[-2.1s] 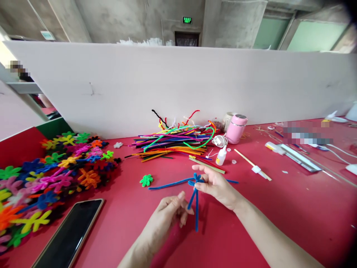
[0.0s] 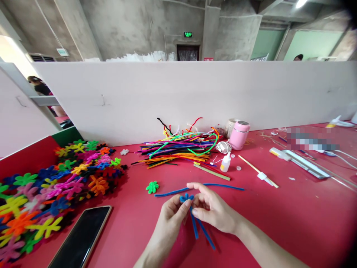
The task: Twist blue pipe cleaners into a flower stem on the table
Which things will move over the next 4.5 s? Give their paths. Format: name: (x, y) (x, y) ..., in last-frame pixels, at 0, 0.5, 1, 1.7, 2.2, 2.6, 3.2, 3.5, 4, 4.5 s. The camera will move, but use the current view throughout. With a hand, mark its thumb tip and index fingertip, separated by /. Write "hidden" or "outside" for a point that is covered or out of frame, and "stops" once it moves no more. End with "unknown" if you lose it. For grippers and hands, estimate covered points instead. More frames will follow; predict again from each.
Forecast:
blue pipe cleaner flower: (188, 202) (188, 200) (189, 197) (198, 190) (198, 195) (198, 196) (194, 196) (196, 196) (196, 198) (199, 190)
left hand: (193, 200)/(192, 208) (196, 201)/(196, 207) (193, 200)/(194, 206) (197, 203)/(196, 213) (191, 205)/(189, 212) (188, 205)/(187, 209) (194, 206)/(193, 216) (193, 205)/(190, 216) (193, 205)/(192, 217) (191, 207)/(189, 221)
right hand: (194, 212)/(187, 188) (195, 215)/(188, 185) (189, 207)/(189, 183) (197, 192)/(197, 176) (198, 197)/(197, 177) (199, 199)/(196, 180) (195, 199)/(194, 179) (196, 197)/(195, 178) (195, 199)/(195, 179) (199, 189)/(200, 173)

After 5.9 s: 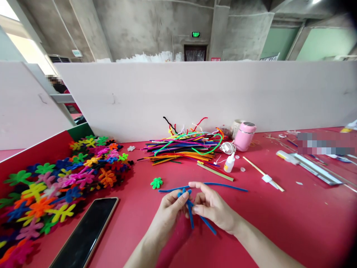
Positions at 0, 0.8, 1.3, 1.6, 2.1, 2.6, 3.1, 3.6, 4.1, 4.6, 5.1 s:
blue pipe cleaner flower: (188, 199) (193, 203) (188, 196) (188, 195) (187, 195) (189, 197) (187, 194) (185, 193) (185, 193) (184, 194) (190, 198)
left hand: (189, 194)/(190, 200) (199, 203)/(199, 217) (192, 197)/(194, 202) (192, 198)/(195, 200) (195, 197)/(195, 206) (197, 199)/(198, 203) (194, 198)/(194, 203) (193, 194)/(193, 205) (194, 194)/(195, 202) (191, 194)/(191, 199) (197, 199)/(197, 206)
right hand: (194, 208)/(190, 186) (196, 198)/(195, 181) (194, 206)/(190, 186) (194, 205)/(190, 186) (196, 205)/(191, 186) (195, 209)/(189, 191) (196, 204)/(191, 185) (196, 196)/(196, 178) (196, 195)/(197, 178) (195, 202)/(191, 186) (202, 208)/(198, 191)

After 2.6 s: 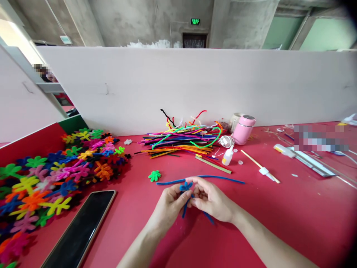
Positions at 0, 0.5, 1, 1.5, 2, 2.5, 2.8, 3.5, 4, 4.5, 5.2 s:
blue pipe cleaner flower: (187, 189) (185, 187) (183, 185) (183, 186) (182, 187) (188, 191) (190, 192) (192, 193) (193, 194) (198, 192) (200, 189)
left hand: (195, 191)/(196, 195) (192, 190)/(192, 195) (191, 187)/(191, 197) (192, 187)/(192, 194) (189, 187)/(189, 192) (195, 191)/(194, 198) (196, 193)/(198, 199) (195, 194)/(196, 204) (198, 194)/(198, 204) (198, 192)/(195, 208) (196, 192)/(194, 205)
right hand: (192, 201)/(186, 183) (194, 196)/(189, 178) (194, 188)/(194, 171) (194, 187)/(195, 171) (193, 194)/(189, 178) (200, 200)/(196, 184) (203, 202)/(200, 185) (205, 202)/(202, 187) (206, 197)/(203, 183) (205, 193)/(201, 183) (207, 191)/(204, 178)

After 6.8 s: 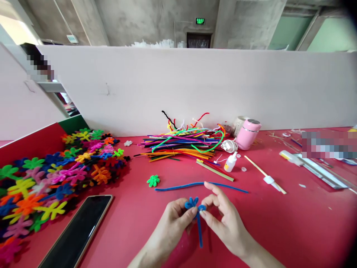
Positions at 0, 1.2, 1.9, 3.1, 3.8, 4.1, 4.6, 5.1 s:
blue pipe cleaner flower: (195, 206) (194, 202) (192, 204) (191, 206) (187, 209) (188, 211) (205, 227) (193, 209)
left hand: (199, 207)/(197, 218) (197, 203)/(196, 213) (197, 209)/(198, 215) (193, 210)/(194, 217) (190, 209)/(191, 217) (194, 215)/(195, 224) (204, 231)/(204, 251) (195, 212)/(199, 217)
right hand: (205, 211)/(207, 184) (203, 210)/(202, 190) (202, 205)/(202, 187) (202, 216)/(200, 196) (199, 216)/(187, 204) (203, 220)/(190, 212) (209, 232)/(197, 213) (206, 219)/(200, 193)

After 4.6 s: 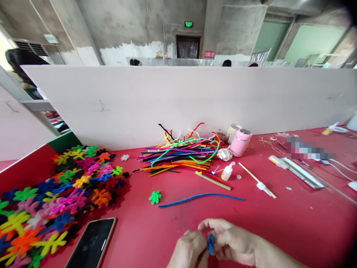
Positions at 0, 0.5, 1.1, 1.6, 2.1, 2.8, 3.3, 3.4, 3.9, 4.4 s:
blue pipe cleaner flower: (211, 243) (199, 228) (200, 229) (201, 223) (201, 212) (205, 221) (203, 217) (206, 210) (204, 215) (202, 215)
left hand: (210, 249)/outside (201, 231)/(205, 234) (203, 233)/(206, 238) (206, 230)/(207, 230) (204, 215)/(207, 220) (213, 223)/(211, 233) (208, 220)/(208, 225) (206, 219)/(209, 219) (202, 221)/(205, 235) (199, 226)/(205, 224)
right hand: (215, 248)/(202, 230) (212, 236)/(205, 212) (206, 232)/(200, 216) (208, 224)/(205, 203) (209, 221)/(208, 199) (216, 230)/(211, 203) (220, 231)/(214, 205) (218, 224)/(215, 201) (214, 213)/(213, 189) (204, 213)/(201, 192)

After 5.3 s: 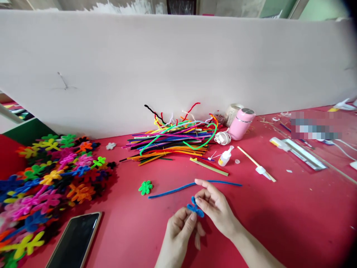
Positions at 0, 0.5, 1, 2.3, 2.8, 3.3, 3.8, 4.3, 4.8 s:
blue pipe cleaner flower: (195, 208) (191, 210) (188, 206) (186, 203) (188, 203) (189, 212) stops
left hand: (197, 213)/(200, 223) (195, 219)/(197, 231) (189, 211)/(195, 223) (189, 214)/(195, 220) (191, 214)/(195, 222) (194, 214)/(198, 219) (192, 214)/(196, 222) (191, 214)/(196, 223) (192, 214)/(195, 218)
right hand: (198, 199)/(196, 182) (194, 206)/(193, 186) (196, 199)/(196, 180) (196, 199)/(198, 179) (188, 200)/(189, 179) (193, 202)/(189, 185) (192, 203)/(193, 182) (194, 201)/(194, 181) (194, 204)/(194, 181)

